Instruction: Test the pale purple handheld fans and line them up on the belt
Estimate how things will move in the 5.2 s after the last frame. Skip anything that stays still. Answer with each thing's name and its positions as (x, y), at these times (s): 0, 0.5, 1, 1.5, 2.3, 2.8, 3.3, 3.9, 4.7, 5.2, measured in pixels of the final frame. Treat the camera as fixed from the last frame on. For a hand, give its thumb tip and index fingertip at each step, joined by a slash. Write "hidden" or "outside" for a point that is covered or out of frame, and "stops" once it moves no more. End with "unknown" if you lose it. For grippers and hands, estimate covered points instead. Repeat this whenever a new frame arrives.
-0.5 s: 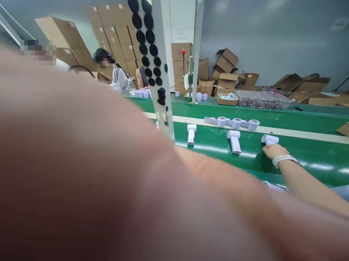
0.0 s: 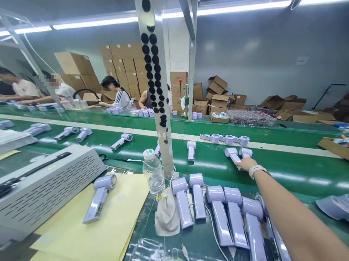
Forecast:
pale purple handheld fan: (251, 158) (230, 162) (168, 212) (181, 201) (189, 206) (190, 211) (187, 207) (198, 208) (190, 206) (177, 202)
pale purple handheld fan: (223, 168) (223, 188) (151, 228) (162, 211) (172, 213) (175, 223) (170, 212) (182, 214) (175, 218) (160, 211)
white charging cable: (210, 221) (210, 221) outside outside outside outside outside outside outside outside

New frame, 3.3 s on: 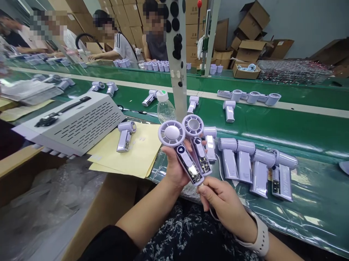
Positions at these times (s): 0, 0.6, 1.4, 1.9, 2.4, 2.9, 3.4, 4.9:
pale purple handheld fan: (197, 143) (208, 146) (200, 145) (187, 141) (257, 157) (264, 166) (259, 167) (242, 169)
pale purple handheld fan: (180, 149) (191, 150) (185, 152) (172, 147) (201, 148) (220, 158) (219, 159) (212, 171)
white charging cable: (212, 212) (218, 211) (212, 208) (208, 203) (224, 214) stops
left hand: (164, 147)/(190, 154) (199, 163)/(199, 151) (167, 145)/(191, 151) (157, 140)/(181, 148) (199, 147)/(208, 147) (226, 175)/(227, 161) (228, 176)/(229, 161) (208, 166)/(222, 173)
right hand: (196, 185)/(205, 207) (204, 178)/(207, 197) (199, 181)/(200, 193) (197, 183)/(195, 193) (244, 170)/(241, 159) (257, 182)/(253, 164) (257, 178)/(246, 168) (242, 172)/(232, 156)

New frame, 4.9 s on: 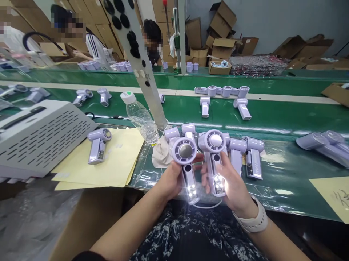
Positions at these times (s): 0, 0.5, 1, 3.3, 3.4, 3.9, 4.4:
pale purple handheld fan: (215, 159) (140, 176) (171, 190) (206, 151) (228, 159) (235, 180) (241, 174)
pale purple handheld fan: (187, 167) (121, 187) (158, 185) (185, 166) (203, 164) (207, 172) (206, 164)
off-white wiping cloth: (162, 154) (158, 150) (168, 164) hidden (164, 149) stops
left hand: (177, 163)/(197, 167) (97, 181)/(136, 184) (146, 165)/(168, 194) (185, 169)/(196, 158) (200, 168)/(208, 157) (203, 169)/(215, 155) (210, 161)/(216, 162)
right hand: (213, 162)/(207, 149) (161, 149)/(156, 153) (157, 175)/(149, 160) (248, 169)/(244, 159) (232, 174)/(225, 158) (245, 185)/(224, 168) (244, 163)/(232, 177)

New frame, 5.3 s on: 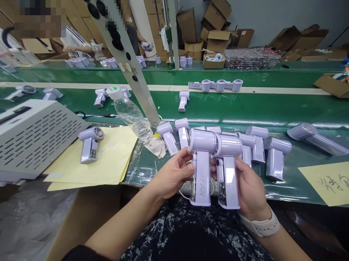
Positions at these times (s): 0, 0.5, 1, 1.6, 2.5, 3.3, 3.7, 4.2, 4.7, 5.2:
pale purple handheld fan: (227, 167) (249, 164) (287, 160) (238, 175) (207, 167) (307, 127) hidden hidden hidden hidden
pale purple handheld fan: (202, 163) (193, 188) (178, 155) (179, 171) (183, 159) (290, 127) hidden hidden hidden hidden
pale purple handheld fan: (168, 137) (168, 137) (168, 137) (168, 137) (168, 137) (168, 137) (168, 137) (159, 133) (148, 138) (125, 146)
pale purple handheld fan: (183, 100) (183, 100) (183, 100) (183, 100) (183, 100) (183, 100) (183, 100) (189, 89) (155, 131) (138, 135)
white charging cable: (185, 196) (185, 196) (185, 196) (185, 196) (185, 196) (185, 196) (185, 196) (185, 196) (185, 196) (177, 202)
left hand: (201, 166)/(203, 152) (193, 183)/(198, 168) (172, 138)/(163, 123) (174, 139)/(181, 131) (174, 131)/(184, 134) (188, 150)/(183, 139) (186, 150)/(190, 146) (161, 147)/(162, 142) unknown

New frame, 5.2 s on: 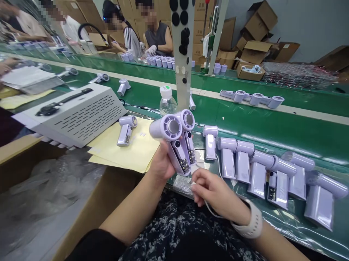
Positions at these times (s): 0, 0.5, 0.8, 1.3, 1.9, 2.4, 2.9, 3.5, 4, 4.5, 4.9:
pale purple handheld fan: (172, 141) (191, 145) (175, 143) (185, 152) (164, 155) (177, 165) (177, 164) (177, 162) (125, 171) (127, 164) (135, 162)
pale purple handheld fan: (188, 134) (211, 139) (192, 137) (202, 142) (164, 148) (176, 158) (180, 159) (183, 159) (133, 164) (142, 158) (149, 157)
white charging cable: (210, 210) (213, 202) (210, 192) (213, 208) (207, 208) (219, 213) (221, 213) (217, 210) (226, 220) stops
clear plastic bottle: (168, 103) (168, 103) (168, 103) (168, 103) (168, 103) (168, 103) (168, 103) (168, 103) (166, 114) (182, 171) (209, 205)
left hand: (163, 138)/(181, 138) (174, 140)/(198, 149) (159, 134)/(186, 147) (166, 149)/(194, 157) (145, 143)/(180, 157) (154, 153)/(191, 169) unknown
right hand: (188, 182)/(188, 184) (203, 174)/(202, 189) (200, 180)/(201, 193) (206, 170)/(205, 188) (193, 167)/(188, 161) (209, 167)/(206, 166) (199, 171)/(205, 171) (198, 145)/(197, 156) (162, 115)/(178, 98) (187, 133)/(185, 142) (198, 165)/(188, 188)

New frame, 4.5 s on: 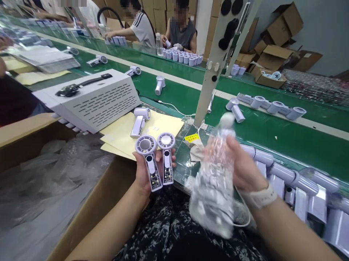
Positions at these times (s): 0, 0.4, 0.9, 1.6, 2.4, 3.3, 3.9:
pale purple handheld fan: (149, 159) (155, 158) (156, 159) (153, 163) (211, 199) (223, 197) (210, 186)
pale purple handheld fan: (167, 155) (172, 155) (172, 155) (169, 159) (233, 210) (242, 215) (232, 197)
off-white wiping cloth: (197, 151) (197, 151) (197, 151) (197, 151) (253, 180) (251, 176) (293, 149)
clear plastic bottle: (216, 178) (235, 216) (238, 213) (182, 111) (190, 113) stops
left hand: (135, 152)/(158, 162) (142, 149)/(163, 160) (141, 150)/(163, 161) (139, 154)/(162, 165) (197, 180)/(218, 211) (216, 169)/(230, 213) (200, 159)/(216, 198)
right hand: (217, 136)/(209, 144) (217, 170)/(204, 192) (220, 172)/(207, 193) (180, 121)/(188, 111) (245, 189)/(237, 151) (240, 186)/(217, 161) (262, 145)/(263, 146)

